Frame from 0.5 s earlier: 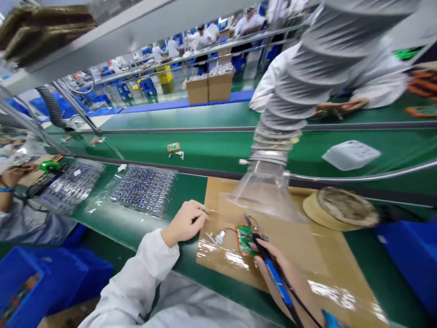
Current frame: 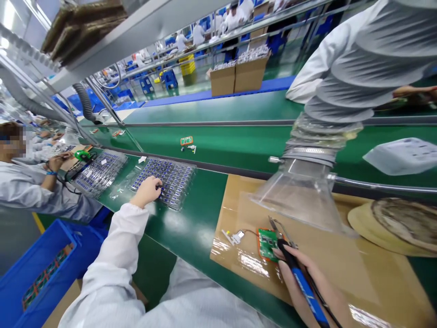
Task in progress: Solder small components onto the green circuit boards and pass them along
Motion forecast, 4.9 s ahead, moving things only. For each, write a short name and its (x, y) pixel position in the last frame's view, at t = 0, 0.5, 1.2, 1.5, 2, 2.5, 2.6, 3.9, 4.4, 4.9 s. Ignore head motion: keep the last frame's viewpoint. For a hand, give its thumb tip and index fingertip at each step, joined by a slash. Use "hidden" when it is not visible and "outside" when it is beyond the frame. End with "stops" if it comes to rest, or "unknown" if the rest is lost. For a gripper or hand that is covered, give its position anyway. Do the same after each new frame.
blue and black soldering iron: (299, 276) (299, 283) (317, 289) (316, 276) (313, 280) (356, 310) (360, 315) (335, 306) (338, 311) (337, 314)
green circuit board in orange casing: (268, 244) (272, 244) (287, 241) (287, 236) (282, 238) (277, 241) stops
small blue wired component: (160, 186) (160, 189) (260, 246) (251, 238) (245, 238) (245, 228) stops
left hand: (158, 189)/(161, 187) (157, 188)/(159, 189) (275, 242)/(262, 240) (275, 256)/(270, 260) (269, 249)/(265, 253) (255, 235)/(250, 240) stops
right hand: (279, 264)/(282, 245) (278, 264)/(279, 246) (287, 263)/(295, 250) (279, 254)/(294, 247) (277, 250)/(287, 244) (317, 277)/(317, 269) (320, 283)/(317, 275) (300, 277)/(302, 275) (300, 278)/(303, 276) (303, 281)/(305, 279)

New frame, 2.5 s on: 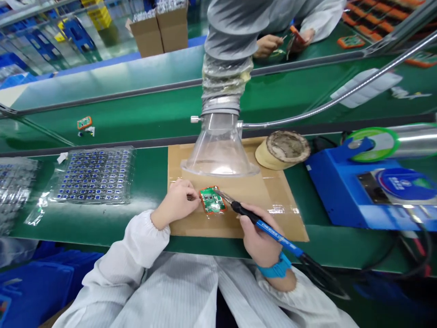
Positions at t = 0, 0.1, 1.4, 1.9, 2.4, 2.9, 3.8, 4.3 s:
blue and black soldering iron: (263, 226) (265, 228) (252, 231) (253, 234) (254, 235) (283, 223) (276, 222) (276, 222)
green circuit board in orange casing: (212, 200) (213, 200) (213, 201) (213, 201) (213, 201) (212, 202) (171, 163) (155, 119)
left hand: (199, 199)/(197, 206) (199, 199)/(197, 206) (199, 200)/(197, 206) (199, 200)/(197, 206) (199, 200)/(197, 206) (199, 203)/(197, 207) (167, 160)/(161, 165) (178, 164)/(178, 151)
right hand: (241, 214)/(240, 208) (243, 218)/(241, 213) (231, 220)/(232, 218) (231, 221)/(232, 219) (233, 222)/(234, 220) (260, 210)/(259, 209) stops

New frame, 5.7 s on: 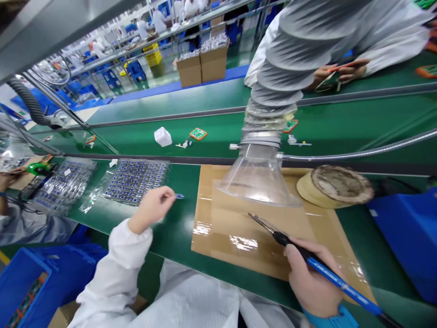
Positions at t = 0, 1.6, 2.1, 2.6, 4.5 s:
blue and black soldering iron: (311, 259) hidden hidden (277, 246) hidden
green circuit board in orange casing: (291, 126) (291, 126) (291, 126) (291, 126) (206, 129)
small blue wired component: (179, 196) (239, 227) (239, 228) (231, 227) hidden
left hand: (172, 199)/(172, 203) (254, 240)/(251, 237) (252, 238)/(251, 239) (250, 233)/(247, 238) (215, 135)/(209, 134)

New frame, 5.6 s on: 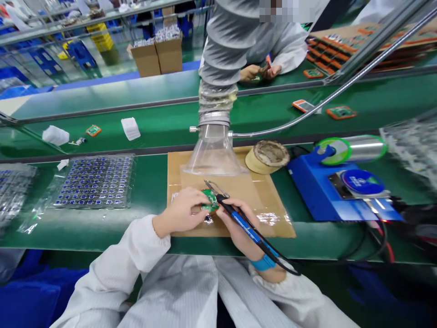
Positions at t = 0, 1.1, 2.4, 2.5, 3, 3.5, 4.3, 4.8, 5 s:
blue and black soldering iron: (239, 220) (246, 225) (243, 226) (244, 227) (249, 225) (275, 216) (275, 218) (269, 217) (263, 215)
green circuit board in orange casing: (210, 200) (207, 197) (208, 196) (208, 196) (208, 196) (209, 197) (153, 126) stops
small blue wired component: (196, 210) (190, 197) (190, 197) (190, 197) (190, 197) (192, 201) (153, 140) stops
left hand: (206, 209)/(208, 205) (195, 200)/(193, 205) (195, 200)/(193, 205) (195, 199)/(193, 205) (195, 200)/(193, 206) (196, 203)/(194, 205) (167, 158)/(164, 148) (162, 176)/(154, 194) (104, 179)/(112, 182)
right hand: (219, 211)/(223, 204) (226, 215)/(226, 213) (224, 217)/(226, 214) (225, 217)/(226, 214) (229, 217)/(230, 213) (255, 205)/(255, 206) (255, 207)/(255, 207) (250, 208)/(255, 210) (247, 208)/(251, 211)

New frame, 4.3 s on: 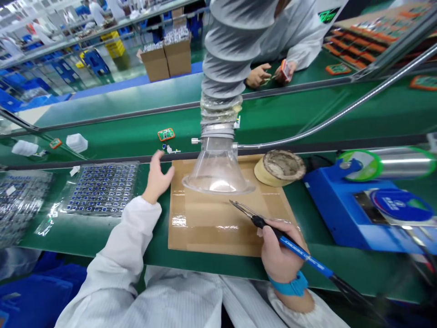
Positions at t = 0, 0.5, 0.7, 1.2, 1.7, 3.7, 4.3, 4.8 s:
blue and black soldering iron: (285, 240) (278, 238) (271, 236) (269, 237) (301, 240) hidden (243, 237) (240, 239)
green circuit board in orange casing: (197, 124) (197, 124) (197, 124) (197, 124) (197, 124) (205, 214) (219, 220) (215, 218)
small blue wired component: hidden hidden hidden (99, 209) (110, 190) (189, 211) (200, 219) (195, 218)
left hand: (170, 166)/(167, 156) (165, 186)/(157, 203) (110, 187)/(117, 189) (99, 215)/(103, 214) (116, 191)/(112, 195) (197, 213)/(200, 218) (221, 228)/(213, 231) (214, 222)/(209, 225)
right hand: (263, 225)/(263, 224) (256, 226)/(263, 227) (252, 228)/(258, 229) (246, 225)/(255, 227) (275, 223)/(281, 224) unknown

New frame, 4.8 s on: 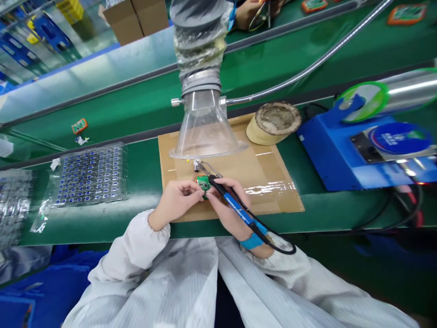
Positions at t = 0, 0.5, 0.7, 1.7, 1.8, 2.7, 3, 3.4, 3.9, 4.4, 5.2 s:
blue and black soldering iron: (234, 202) (228, 208) (233, 204) (241, 206) (250, 208) (253, 208) (251, 210) (251, 210) (248, 211) (260, 210) (318, 174)
left hand: (207, 192)/(202, 196) (198, 189)/(197, 194) (205, 193)/(203, 199) (197, 188)/(196, 194) (196, 187)/(195, 193) (198, 187)/(197, 193) (198, 187)/(196, 193) (197, 187)/(197, 192) (197, 187)/(197, 192) (197, 187)/(197, 192) (188, 192)/(187, 194)
right hand: (209, 193)/(215, 184) (212, 200)/(213, 187) (212, 199)/(218, 185) (217, 196)/(224, 186) (225, 196)/(232, 187) (229, 202)/(232, 198) (227, 202)/(229, 199) (227, 203)/(229, 199) (226, 204)/(228, 200) (235, 201)/(237, 198) (295, 161)/(305, 150)

